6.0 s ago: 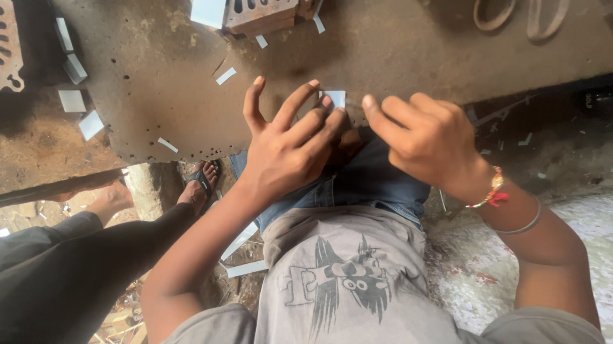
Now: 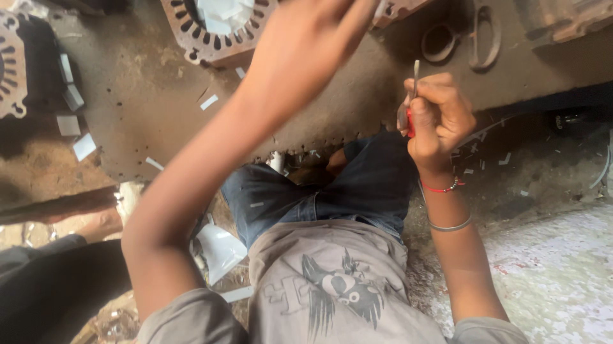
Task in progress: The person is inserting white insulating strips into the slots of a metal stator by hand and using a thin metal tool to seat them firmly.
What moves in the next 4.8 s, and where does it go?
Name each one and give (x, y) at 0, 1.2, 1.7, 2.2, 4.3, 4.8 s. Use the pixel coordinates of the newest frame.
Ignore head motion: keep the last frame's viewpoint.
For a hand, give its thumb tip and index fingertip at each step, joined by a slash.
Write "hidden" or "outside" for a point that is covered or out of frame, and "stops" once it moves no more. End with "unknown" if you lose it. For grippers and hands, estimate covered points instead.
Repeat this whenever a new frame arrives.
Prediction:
thin metal tool with red handle: (414, 100) (343, 116) (338, 147) (346, 122) (405, 106) (409, 105)
white insulating paper piece: hidden (325, 114) (310, 121) (322, 114) hidden hidden
left hand: (351, 32)/(362, 1) (317, 142)/(323, 119) (318, 145)/(321, 121) (312, 139)/(318, 118) unknown
right hand: (417, 98)/(412, 89) (371, 131)/(352, 114) (362, 149)/(346, 143) (377, 134)/(353, 118) (409, 100)/(402, 92) (413, 99)/(408, 88)

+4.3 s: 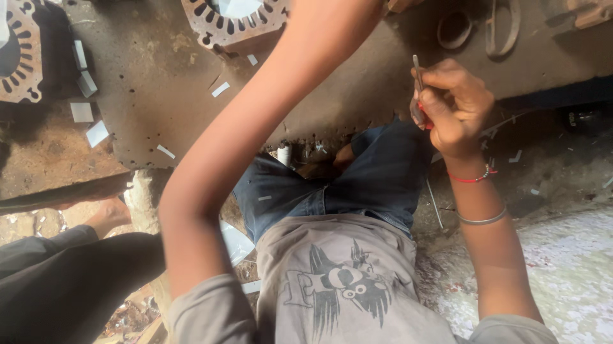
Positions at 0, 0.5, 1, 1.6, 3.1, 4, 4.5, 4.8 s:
thin metal tool with red handle: (420, 94) (424, 93) (424, 92) (415, 96) (351, 147) (346, 105) (395, 116) (398, 105)
white insulating paper piece: hidden hidden hidden (321, 93) (319, 110) (325, 105) (316, 131) hidden
white insulating paper piece: hidden hidden (354, 43) (354, 73) stops
white insulating paper piece: hidden hidden (360, 31) (345, 42) stops
right hand: (423, 88)/(416, 79) (428, 86)/(423, 75) (429, 87)/(422, 77) (421, 89)/(413, 80) (383, 150)/(356, 143) (377, 123)/(354, 105) (390, 104)/(373, 101) (402, 96)/(392, 87)

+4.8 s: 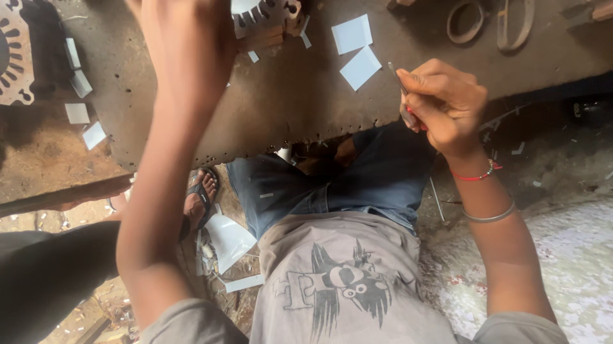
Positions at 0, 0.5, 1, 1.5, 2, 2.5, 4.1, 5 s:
thin metal tool with red handle: (404, 98) (407, 94) (354, 113) (358, 118) (352, 158) (351, 104) (407, 102) (358, 113)
white insulating paper piece: (360, 68) (357, 69) (330, 101) (330, 104) (318, 96) (326, 105) hidden hidden
white insulating paper piece: (351, 34) (351, 34) (351, 34) (351, 34) (351, 34) (351, 34) (351, 34) (333, 108)
left hand: (205, 22)/outside (347, 115)/(355, 73) (322, 136)/(339, 111) (324, 139)/(336, 103) (304, 119)/(319, 101) (319, 142)/(338, 111) unknown
right hand: (408, 89)/(398, 80) (410, 86)/(403, 74) (394, 123)/(361, 106) (377, 123)/(366, 112) (382, 155)/(361, 150) (384, 118)/(358, 101) (406, 83)/(396, 73) (395, 123)/(368, 109)

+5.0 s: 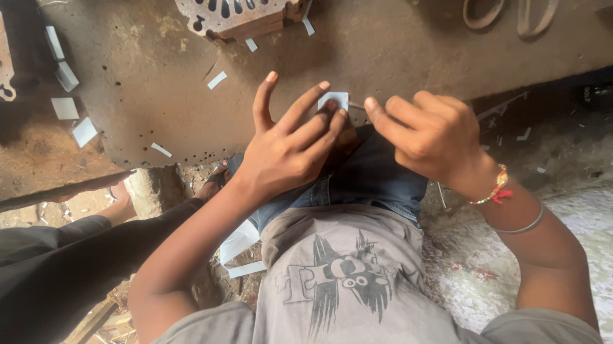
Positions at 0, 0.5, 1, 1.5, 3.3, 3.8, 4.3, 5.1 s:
thin metal tool with red handle: (359, 106) (351, 124) (366, 101) (359, 104) (434, 86) (440, 82) (435, 87) (358, 108)
white insulating paper piece: (333, 102) (316, 109) (332, 96) (337, 92) hidden hidden hidden hidden
white insulating paper piece: hidden hidden hidden hidden hidden hidden outside (333, 96)
left hand: (324, 134)/(341, 113) (336, 131)/(333, 105) (327, 131)/(340, 101) (328, 135)/(340, 105) unknown
right hand: (398, 117)/(371, 102) (381, 134)/(361, 126) (408, 122)/(378, 103) (400, 118)/(368, 98) (437, 78)/(434, 65) (444, 72)/(441, 55) (437, 80)/(433, 64) (398, 116)/(369, 104)

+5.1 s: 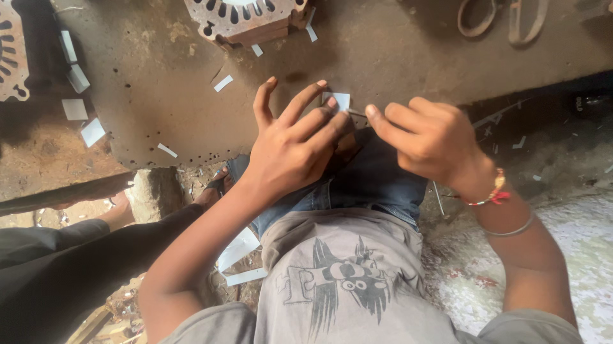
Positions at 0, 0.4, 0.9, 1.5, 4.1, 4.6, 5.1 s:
thin metal tool with red handle: (360, 114) (360, 117) (371, 143) (355, 117) (424, 84) (424, 86) (425, 89)
left hand: (335, 138)/(343, 113) (335, 134)/(342, 100) (319, 124)/(328, 96) (327, 145)/(340, 120) unknown
right hand: (399, 122)/(371, 111) (380, 121)/(374, 115) (403, 150)/(381, 140) (395, 126)/(366, 114) (429, 77)/(422, 67) (431, 81)/(423, 71) (433, 84)/(423, 72)

